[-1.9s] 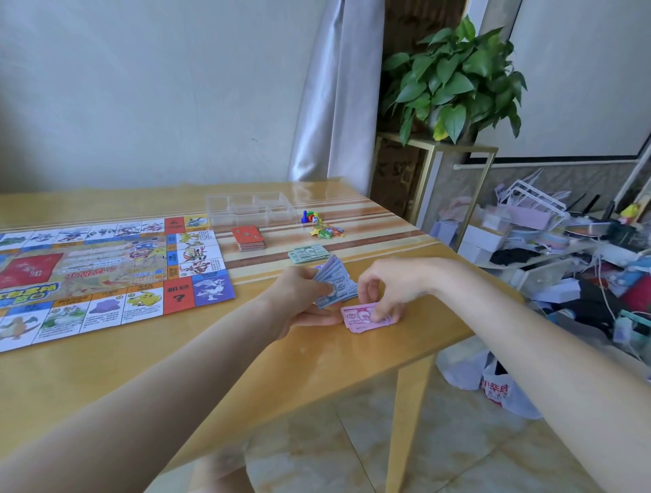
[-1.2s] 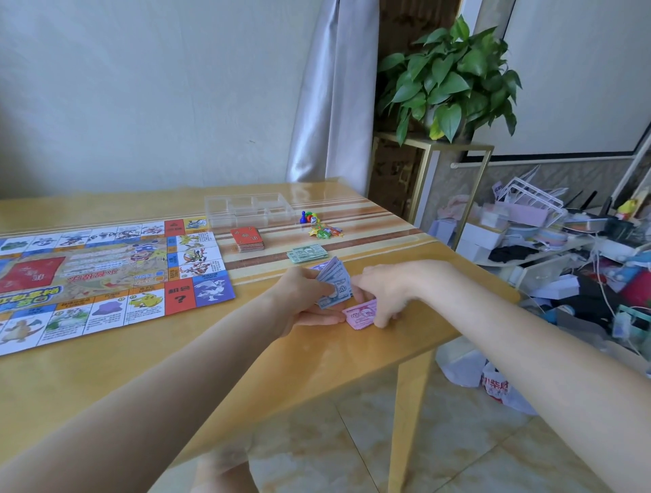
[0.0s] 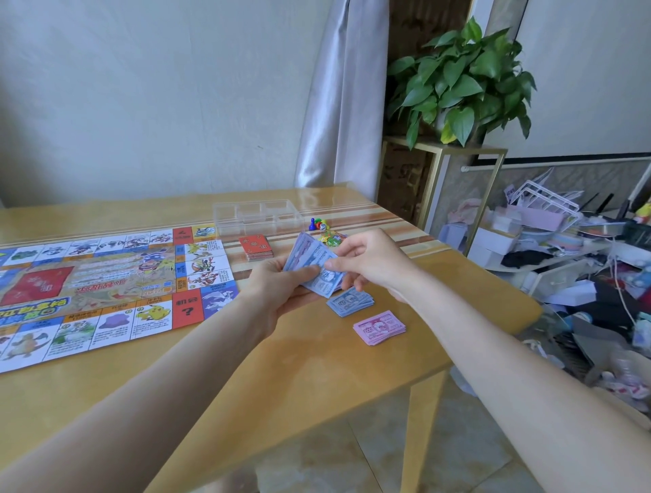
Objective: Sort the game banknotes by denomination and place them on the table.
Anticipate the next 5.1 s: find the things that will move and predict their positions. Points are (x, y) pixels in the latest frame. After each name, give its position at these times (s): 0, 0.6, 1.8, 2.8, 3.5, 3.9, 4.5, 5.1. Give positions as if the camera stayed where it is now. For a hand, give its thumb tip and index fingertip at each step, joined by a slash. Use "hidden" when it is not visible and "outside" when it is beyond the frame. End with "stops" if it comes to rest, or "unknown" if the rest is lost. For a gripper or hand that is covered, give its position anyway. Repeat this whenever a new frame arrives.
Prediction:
bundle of mixed banknotes: (313, 264) (294, 263) (253, 249) (282, 254) (316, 275) (313, 274) (322, 278) (320, 276)
blue banknotes: hidden (306, 269) (285, 278) (326, 272) (349, 303) stops
left hand: (321, 268)/(323, 261) (298, 256)/(304, 255) (260, 252)/(262, 256) (289, 257)/(294, 257) (323, 285)/(323, 285) (320, 283)/(319, 284) (331, 287)/(328, 288) (322, 281)/(325, 281)
right hand: (323, 268)/(331, 260) (307, 268)/(311, 251) (293, 272)/(299, 275) (340, 263)/(332, 252) (346, 291)/(347, 286) (355, 290)/(350, 281) (349, 294)/(348, 290) (352, 298)/(338, 291)

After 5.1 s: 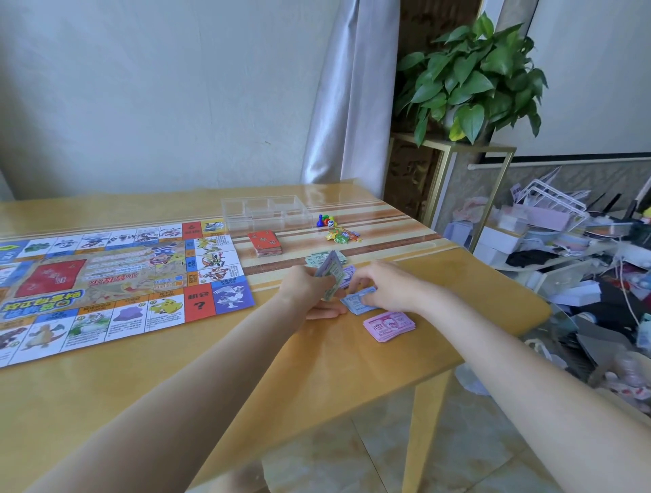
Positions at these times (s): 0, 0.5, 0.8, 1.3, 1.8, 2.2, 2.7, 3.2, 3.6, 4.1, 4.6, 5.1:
bundle of mixed banknotes: (330, 272) (309, 262) (274, 249) (292, 250) (295, 241) (293, 240) (303, 256) (312, 253) (304, 250) (319, 261) (335, 257) (346, 278)
green banknote: hidden (313, 269) (321, 232) (324, 261) (322, 256) stops
pink banknote: hidden hidden hidden hidden hidden hidden hidden hidden (309, 259) (327, 273) (367, 294) (391, 325)
left hand: (332, 277)/(335, 278) (317, 265)/(325, 271) (277, 242)/(286, 252) (292, 247)/(300, 252) (298, 238)/(303, 242) (299, 241)/(306, 244) (308, 259)/(317, 260) (321, 255)/(329, 257) (313, 261)/(319, 255) (328, 274)/(331, 264) (343, 265)/(352, 269) (355, 290)/(362, 292)
right hand: (361, 295)/(347, 288) (316, 262)/(326, 260) (329, 230)/(333, 227) (333, 253)/(341, 236) (320, 265)/(315, 241) (308, 225)/(314, 226) (346, 265)/(346, 258) (322, 265)/(331, 257) (330, 262)/(328, 251) (352, 274)/(360, 266) (381, 290)/(361, 281) (393, 316)/(399, 311)

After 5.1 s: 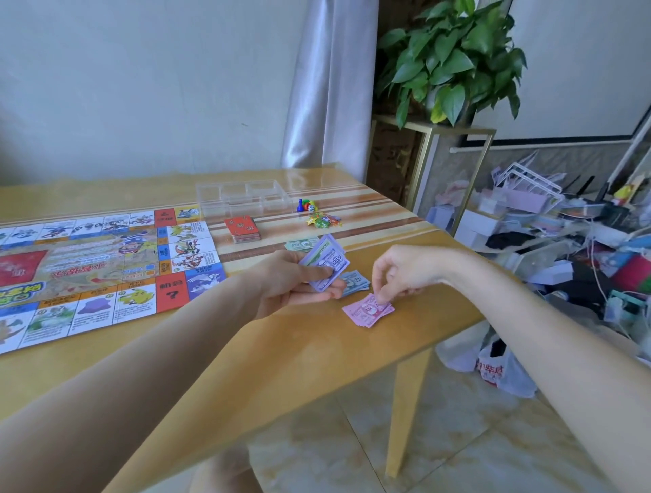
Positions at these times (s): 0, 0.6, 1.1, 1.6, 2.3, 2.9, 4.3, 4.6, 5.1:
bundle of mixed banknotes: (324, 262) (296, 228) (302, 242) (296, 251) (293, 243) (275, 241) (292, 242) (285, 239) (263, 227)
purple banknotes: hidden (316, 241) (305, 224) (315, 228) (325, 236) (337, 239) (319, 264) stops
green banknote: hidden (293, 235) (307, 258) (296, 264) (296, 254) (279, 251) (296, 249) (291, 249) (272, 240)
left hand: (334, 274)/(341, 276) (300, 236)/(304, 235) (309, 256)/(312, 246) (301, 259)/(306, 248) (300, 251)/(308, 244) (280, 248)/(284, 245) (296, 246)/(293, 244) (291, 245)/(292, 241) (273, 230)/(276, 227)
right hand: (372, 299)/(378, 294) (323, 233)/(325, 229) (320, 206)/(312, 211) (325, 225)/(318, 213) (326, 226)/(319, 223) (340, 240)/(338, 225) (328, 270)/(314, 257) (319, 251)/(315, 233) (281, 231)/(280, 222)

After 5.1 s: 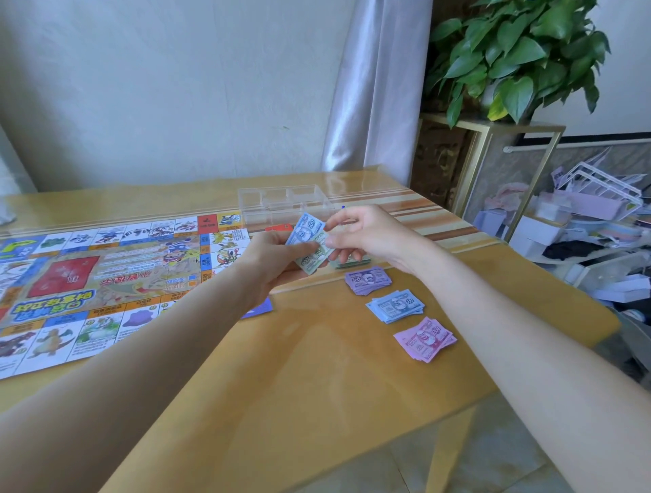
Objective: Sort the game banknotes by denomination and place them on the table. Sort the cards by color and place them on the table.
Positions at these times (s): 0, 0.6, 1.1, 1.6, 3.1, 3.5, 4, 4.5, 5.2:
bundle of mixed banknotes: (308, 241) (315, 249) (391, 283) (397, 303) hidden hidden hidden hidden hidden
blue banknotes: (395, 306) (395, 306) (395, 306) (397, 305) (379, 305) stops
green banknote: (316, 254) (344, 261) stops
deck of red-backed game cards: (280, 229) (280, 229) (280, 229) (280, 229) (280, 229) (284, 237) (284, 236) (288, 227) (239, 197)
left hand: (318, 244)/(321, 241) (317, 249)/(327, 252) (383, 289)/(372, 291) (395, 313)/(382, 288) (257, 232)/(266, 233) (283, 213)/(274, 213) (274, 200)/(273, 214) (263, 201)/(266, 209) (248, 192)/(259, 192)
right hand: (327, 245)/(326, 235) (347, 232)/(353, 230) (398, 274)/(391, 262) (408, 314)/(389, 292) (302, 219)/(309, 227) (284, 225)/(281, 233) (283, 222)/(286, 216) (285, 222)/(280, 210) (248, 193)/(248, 197)

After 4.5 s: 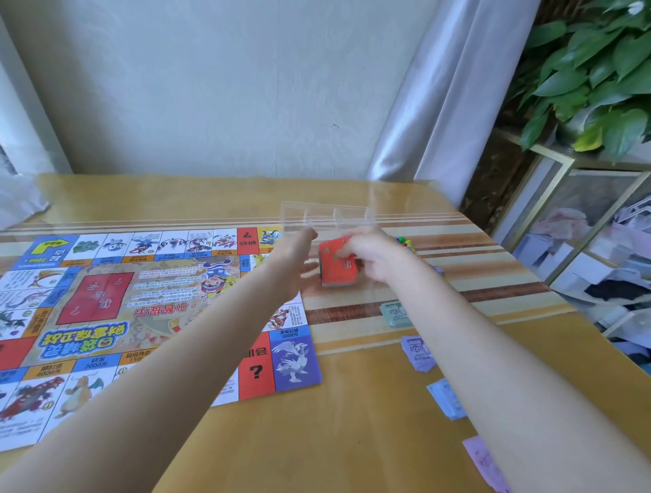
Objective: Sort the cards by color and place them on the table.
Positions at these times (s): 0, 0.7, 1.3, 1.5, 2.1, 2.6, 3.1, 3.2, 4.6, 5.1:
deck of red-backed game cards: (338, 261) (294, 234) (288, 234) (285, 236) (275, 229) (266, 233) (269, 248) (270, 249) (290, 239) (303, 249)
small bunch of red cards: hidden hidden (316, 237) (318, 241) (333, 230) (335, 246) (330, 278) (330, 279) (336, 289) (336, 289)
small bunch of yellow cards: hidden hidden hidden hidden (289, 233) (279, 238) (280, 250) (281, 253) (379, 248) (371, 271)
small bunch of blue cards: hidden hidden hidden hidden hidden hidden hidden hidden (304, 240) (317, 252)
left hand: (317, 234)/(318, 242) (307, 233)/(318, 231) (300, 245)/(302, 230) (301, 245)/(303, 234) (292, 237)/(292, 228) (284, 242)/(281, 239) (286, 258)/(285, 256) (287, 260)/(286, 258) (306, 242)/(306, 238) (319, 253)/(320, 250)
right hand: (337, 258)/(331, 240) (306, 231)/(304, 233) (311, 236)/(310, 230) (308, 239)/(308, 228) (336, 232)/(333, 211) (336, 243)/(346, 224) (323, 272)/(333, 256) (324, 274)/(336, 259) (381, 251)/(372, 245) (369, 268)/(372, 269)

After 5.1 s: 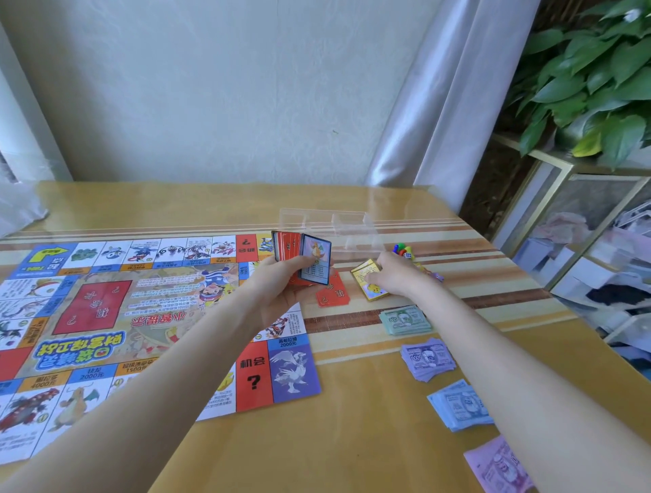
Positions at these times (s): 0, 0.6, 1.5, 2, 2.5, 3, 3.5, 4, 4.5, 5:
deck of red-backed game cards: (302, 256) (332, 255) (319, 253) (308, 257) (306, 266) (294, 279) (302, 295) (313, 276) (306, 264) (305, 263)
small bunch of yellow cards: (370, 278) (372, 292) stops
small bunch of blue cards: (315, 259) (346, 258) (360, 260) (353, 268) (343, 274) (365, 339) (359, 349) stops
left hand: (318, 261)/(319, 257) (346, 258)/(349, 254) (339, 268)/(341, 256) (334, 275)/(338, 264) (333, 279)/(333, 271) (313, 292)/(311, 284) (322, 309)/(321, 300) (319, 267)/(339, 274) (306, 267)/(320, 264) (298, 268)/(309, 260)
right hand: (369, 275)/(372, 276) (403, 253)/(414, 256) (357, 263)/(353, 235) (355, 260)/(348, 242) (344, 268)/(345, 256) (371, 322)/(365, 314) (351, 311)/(360, 310) (326, 277)/(332, 282) (336, 264)/(331, 256) (337, 266)/(329, 254)

